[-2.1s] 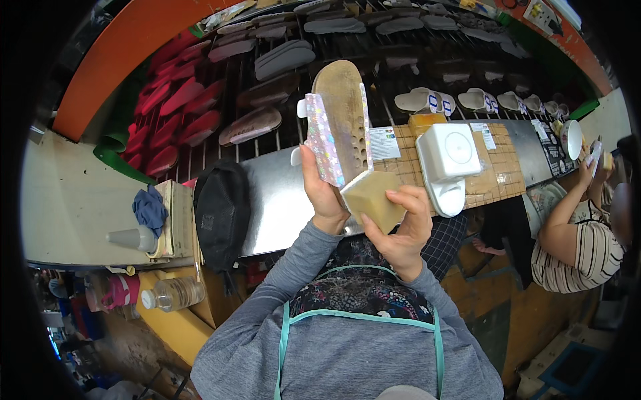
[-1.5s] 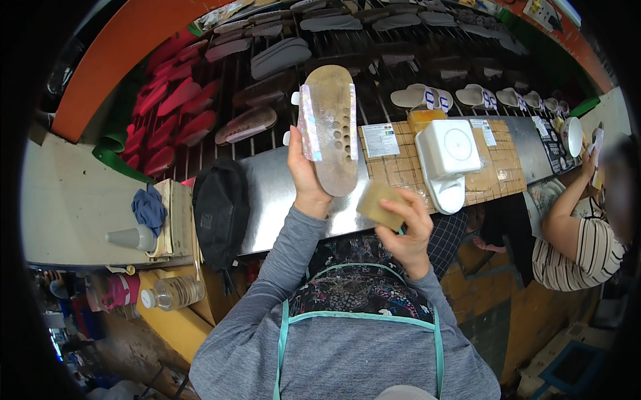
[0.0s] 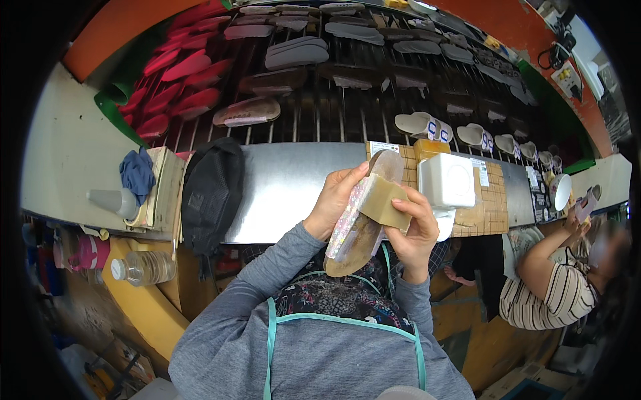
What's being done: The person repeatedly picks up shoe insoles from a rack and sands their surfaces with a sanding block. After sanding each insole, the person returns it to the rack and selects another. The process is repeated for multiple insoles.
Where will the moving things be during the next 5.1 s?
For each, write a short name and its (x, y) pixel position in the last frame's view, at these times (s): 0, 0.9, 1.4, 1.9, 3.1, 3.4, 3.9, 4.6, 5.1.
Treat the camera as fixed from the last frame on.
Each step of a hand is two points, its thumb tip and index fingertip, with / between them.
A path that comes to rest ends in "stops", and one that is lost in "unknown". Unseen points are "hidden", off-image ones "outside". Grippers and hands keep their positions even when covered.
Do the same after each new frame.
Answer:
tan sanding block: (384, 202) (398, 203) (350, 222) (360, 227) (387, 223) (363, 236) (381, 229) (417, 191) (421, 229)
sandal insole with pastel straps: (361, 215) (376, 174) (320, 140) (323, 152) (337, 158) (326, 144) (329, 152) (373, 213) (322, 114)
left hand: (363, 165)/(378, 178) (369, 121)/(380, 139) (275, 111)/(304, 112) (288, 107)/(312, 110) (304, 117)/(338, 114) (277, 112)/(301, 104) (293, 111)/(328, 109) (377, 162)/(383, 182) (290, 102)/(300, 97)
right hand: (384, 221)/(393, 199) (399, 227)/(406, 197) (350, 240)/(355, 219) (365, 241)/(357, 224) (369, 233)/(399, 225) (350, 246)/(374, 241) (368, 240)/(386, 236) (399, 205)/(422, 191) (412, 238)/(435, 226)

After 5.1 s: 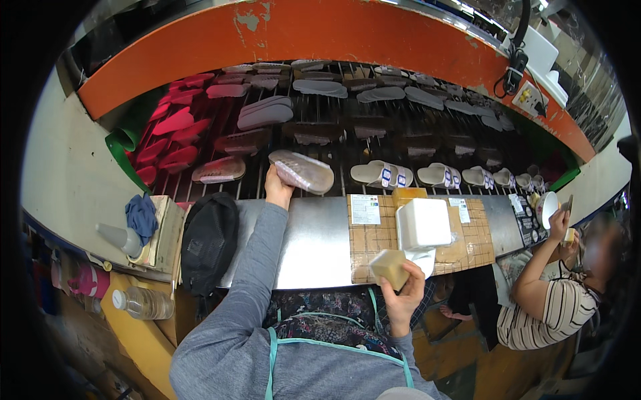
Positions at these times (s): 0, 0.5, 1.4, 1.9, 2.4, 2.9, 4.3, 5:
tan sanding block: (390, 269) (426, 275) (421, 287) (362, 254) (360, 241) (356, 262) (337, 253) (379, 261)
sandal insole with pastel straps: (382, 175) (382, 175) (345, 224) (352, 251) (342, 254) (356, 239) (325, 183) (331, 203)
left hand: (272, 161)/(282, 157) (359, 172)/(351, 162) (349, 244)/(348, 224) (316, 233)/(349, 233) (313, 238)/(346, 237) (325, 221)/(357, 223) (279, 192)/(313, 175) (289, 199)/(325, 189)
right hand: (382, 278)/(402, 265) (417, 281)/(438, 273) (415, 290)/(432, 282) (361, 274)/(368, 252) (359, 262)/(373, 239) (354, 279)/(359, 260) (339, 272)/(342, 248) (364, 264)/(390, 257)

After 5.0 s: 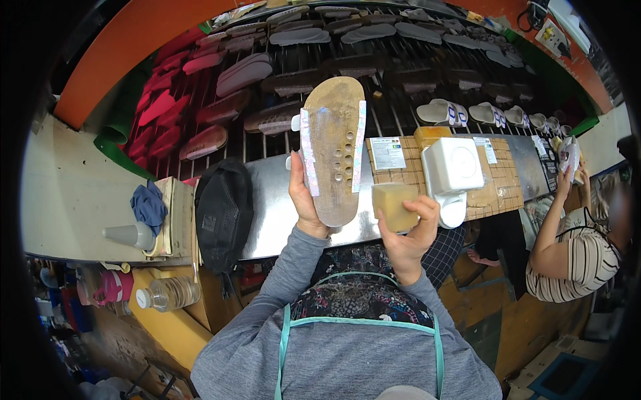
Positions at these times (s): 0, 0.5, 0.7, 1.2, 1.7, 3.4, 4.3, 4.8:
tan sanding block: (395, 206) (363, 220) (441, 221) (462, 232) (370, 253) (363, 223) (392, 201) (400, 231)
sandal insole with pastel straps: (334, 150) (326, 147) (307, 137) (306, 164) (358, 194) (321, 147) (364, 174) (354, 164)
left hand: (290, 154)/(326, 136) (286, 150)/(315, 135) (261, 152)/(284, 126) (269, 138)/(308, 124) (338, 146)/(365, 150) (277, 120)/(300, 116) (334, 125)/(358, 128) (309, 127)/(342, 118)
right hand: (379, 212)/(407, 201) (362, 239)/(362, 215) (435, 232)/(447, 215) (462, 237)/(474, 220) (380, 268)/(367, 246) (371, 242)/(368, 218) (392, 224)/(406, 189) (386, 243)/(420, 228)

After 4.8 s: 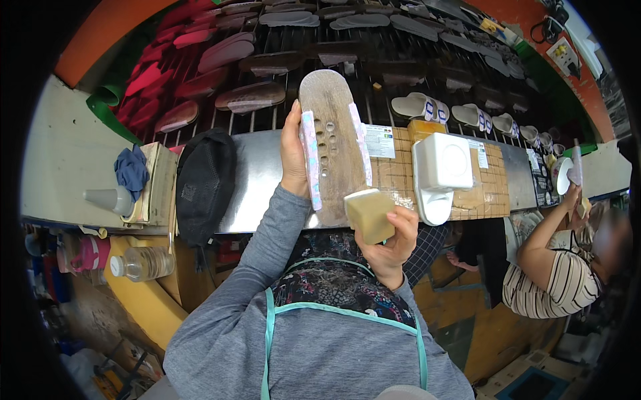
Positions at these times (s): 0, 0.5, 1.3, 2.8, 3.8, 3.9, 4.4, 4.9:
tan sanding block: (370, 215) (372, 216) (338, 213) (434, 225) (433, 214) (432, 196) (392, 189) (389, 195)
sandal insole with pastel straps: (333, 146) (328, 151) (323, 125) (327, 79) stops
sandal insole with pastel straps: (421, 108) (421, 108) (421, 108) (421, 108) (368, 164) (385, 171) (363, 194) (375, 185)
left hand: (290, 104)/(324, 99) (283, 111)/(325, 104) (279, 89)/(304, 92) (394, 95)/(384, 87) (367, 152)/(378, 151) (355, 149)/(385, 154) (328, 173)/(368, 172) (343, 163)/(378, 168)
right hand: (356, 227)/(390, 213) (355, 223)/(389, 214) (335, 230)/(356, 212) (424, 228)/(453, 222) (426, 229)/(455, 209) (422, 214)/(455, 191) (382, 216)/(403, 192) (387, 214)/(396, 194)

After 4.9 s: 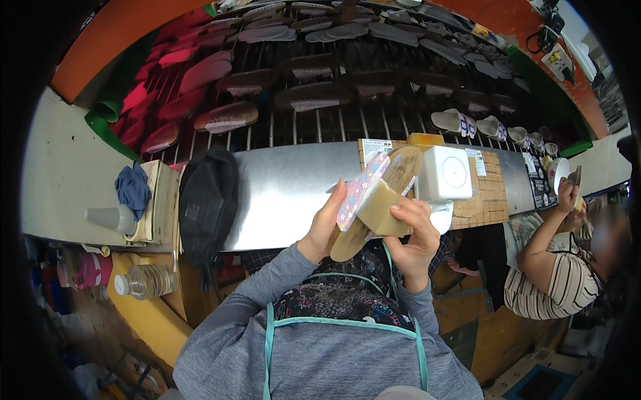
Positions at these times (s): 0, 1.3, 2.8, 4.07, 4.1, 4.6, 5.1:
tan sanding block: (384, 209) (372, 187) (413, 192) (457, 244) (461, 244) (466, 244) (382, 263)
sandal insole with pastel straps: (371, 200) (355, 142) (391, 149) (344, 147) (339, 150) (328, 165) (375, 204)
left hand: (338, 180)/(373, 183) (305, 143)/(344, 129) (351, 132)/(391, 128) (261, 156)/(308, 126) (253, 168)/(301, 130) (287, 140)/(330, 123) (367, 158)/(380, 173)
right hand: (383, 227)/(390, 209) (366, 214)/(384, 186) (404, 210)/(427, 186) (450, 253)/(476, 225) (453, 252)/(478, 229) (467, 255)/(478, 237) (386, 269)/(389, 248)

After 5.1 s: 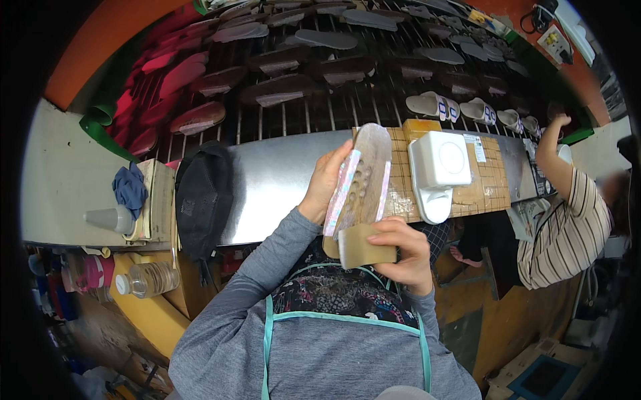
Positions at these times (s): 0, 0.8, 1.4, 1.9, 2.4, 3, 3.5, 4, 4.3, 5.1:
tan sanding block: (367, 245) (384, 207) (408, 195) (353, 214) (359, 222) (393, 231) (400, 223) (367, 204) (429, 228) (448, 234)
sandal insole with pastel straps: (359, 188) (366, 196) (385, 173) (314, 128) (328, 140) (344, 148) (334, 157) (352, 158) (334, 111) (326, 97)
left hand: (348, 143)/(363, 157) (367, 143)/(379, 161) (375, 113)/(388, 130) (263, 103)/(293, 107) (289, 95)/(311, 98) (310, 101)/(335, 103) (295, 117)/(326, 114) (320, 115)/(340, 123) (297, 103)/(305, 96) (430, 106)/(414, 99)
right hand: (373, 251)/(372, 229) (383, 227)/(388, 205) (402, 224)/(413, 196) (354, 237)/(361, 210) (365, 235)/(357, 215) (383, 247)/(389, 226) (380, 226)/(411, 220) (364, 223)/(377, 202) (418, 237)/(440, 221) (439, 240)/(454, 228)

